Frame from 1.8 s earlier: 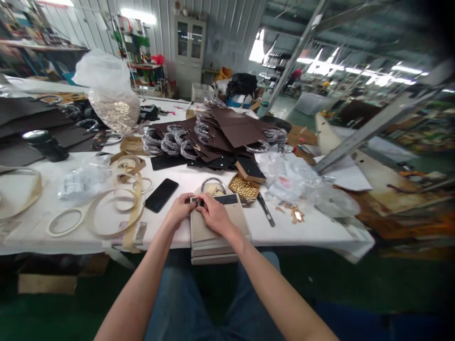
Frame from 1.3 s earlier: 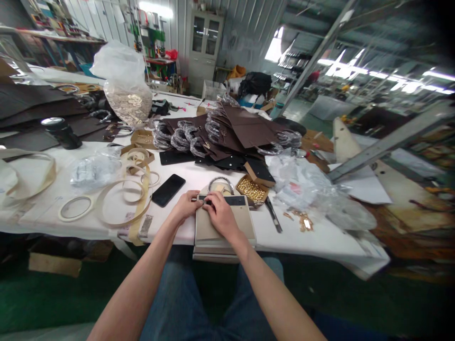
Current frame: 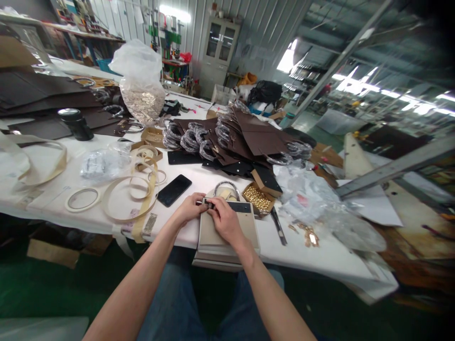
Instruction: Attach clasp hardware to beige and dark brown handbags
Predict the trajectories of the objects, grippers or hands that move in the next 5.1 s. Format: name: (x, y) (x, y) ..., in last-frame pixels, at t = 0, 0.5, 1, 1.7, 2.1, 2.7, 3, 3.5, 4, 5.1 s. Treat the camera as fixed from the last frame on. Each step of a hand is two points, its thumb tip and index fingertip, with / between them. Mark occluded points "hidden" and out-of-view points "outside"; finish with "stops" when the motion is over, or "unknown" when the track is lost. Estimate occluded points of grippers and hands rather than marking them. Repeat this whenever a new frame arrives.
left hand: (209, 207)/(211, 205) (209, 208)/(209, 207) (211, 209)/(204, 210) (211, 209)/(206, 207) (211, 207)/(208, 206) (210, 208)/(201, 209) (210, 205)/(206, 208) (209, 204)/(205, 208) (209, 205)/(207, 205) (214, 207)/(211, 206)
right hand: (212, 210)/(207, 202) (211, 210)/(206, 202) (212, 211)/(209, 210) (213, 212)/(206, 209) (212, 211)/(208, 205) (211, 211)/(208, 210) (210, 211)/(208, 211) (212, 211)/(210, 206) (211, 213)/(205, 208) (270, 206)/(270, 204)

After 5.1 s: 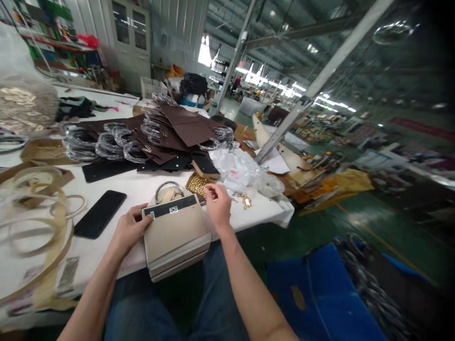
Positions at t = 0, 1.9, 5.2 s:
beige handbag with dark strap: (176, 234) (155, 236) (156, 239)
left hand: (152, 215)/(151, 214) (140, 221)/(145, 215) (138, 219)/(139, 223)

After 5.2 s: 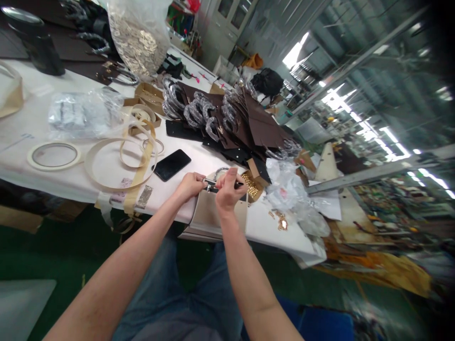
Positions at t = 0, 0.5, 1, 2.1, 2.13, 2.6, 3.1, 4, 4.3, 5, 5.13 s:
beige handbag with dark strap: (215, 210) (217, 211) (226, 213) (229, 218) (229, 219) (226, 219) (222, 215) (222, 213) (226, 217) (222, 216) (222, 216)
metal hand tool with black handle: hidden (224, 182) (268, 221) (266, 216) stops
small metal clasp piece: hidden hidden hidden hidden hidden hidden hidden (284, 204) (251, 197) hidden hidden
left hand: (206, 187)/(206, 189) (210, 187)/(206, 190) (217, 186)/(208, 190) (216, 183)/(214, 168) (217, 183)/(218, 167) (243, 192)/(237, 187) (241, 194)/(235, 187) (242, 194)/(236, 188) (241, 192)/(238, 186) (244, 198)/(237, 194) (243, 199)/(236, 193)

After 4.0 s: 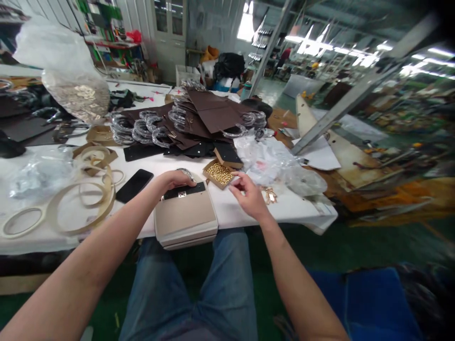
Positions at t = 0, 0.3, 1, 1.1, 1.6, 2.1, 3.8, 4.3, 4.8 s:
small metal clasp piece: (234, 181) (200, 187) hidden hidden hidden hidden (201, 195) stops
right hand: (234, 188)/(231, 180) (204, 194)/(197, 188) (202, 197)/(199, 193) (202, 197)/(199, 193) (203, 198)/(200, 195) (202, 197)/(199, 195) (205, 193)/(202, 188) (201, 199)/(198, 190) (201, 198)/(199, 193)

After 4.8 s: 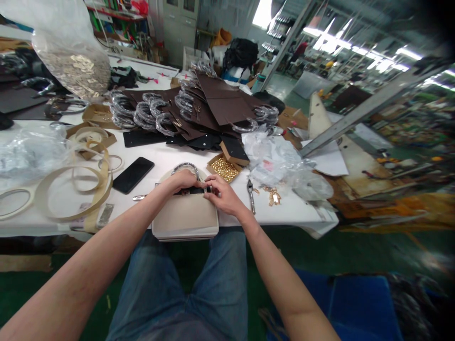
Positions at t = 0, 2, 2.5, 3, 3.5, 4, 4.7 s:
metal hand tool with black handle: (251, 195) (251, 195) (251, 195) (253, 189) (261, 190) (216, 178) (208, 177)
right hand: (205, 194)/(203, 188) (208, 198)/(202, 195) (210, 192)/(206, 196) (246, 184)/(255, 185) (283, 172)/(271, 182) (215, 160)/(216, 175) (205, 159)/(208, 177)

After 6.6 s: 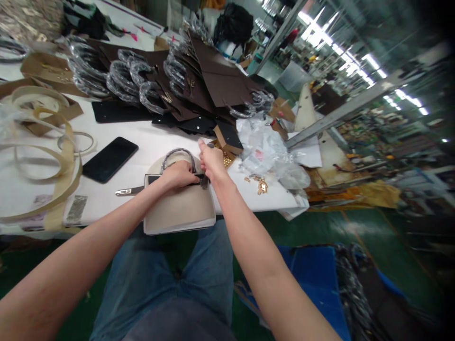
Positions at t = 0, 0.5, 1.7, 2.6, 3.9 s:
beige handbag with dark strap: (179, 201) (179, 200) (180, 201) (180, 201) (176, 211)
metal hand tool with black handle: (206, 166) (215, 176) (209, 170) (215, 170) (253, 191)
left hand: (200, 181)/(192, 180) (199, 183)/(190, 178) (199, 183)/(191, 179) (200, 182)/(192, 179) outside
right hand: (202, 130)/(208, 150) (216, 154)/(212, 174) (207, 143)/(207, 164) (226, 140)/(224, 163) (182, 201)/(182, 191)

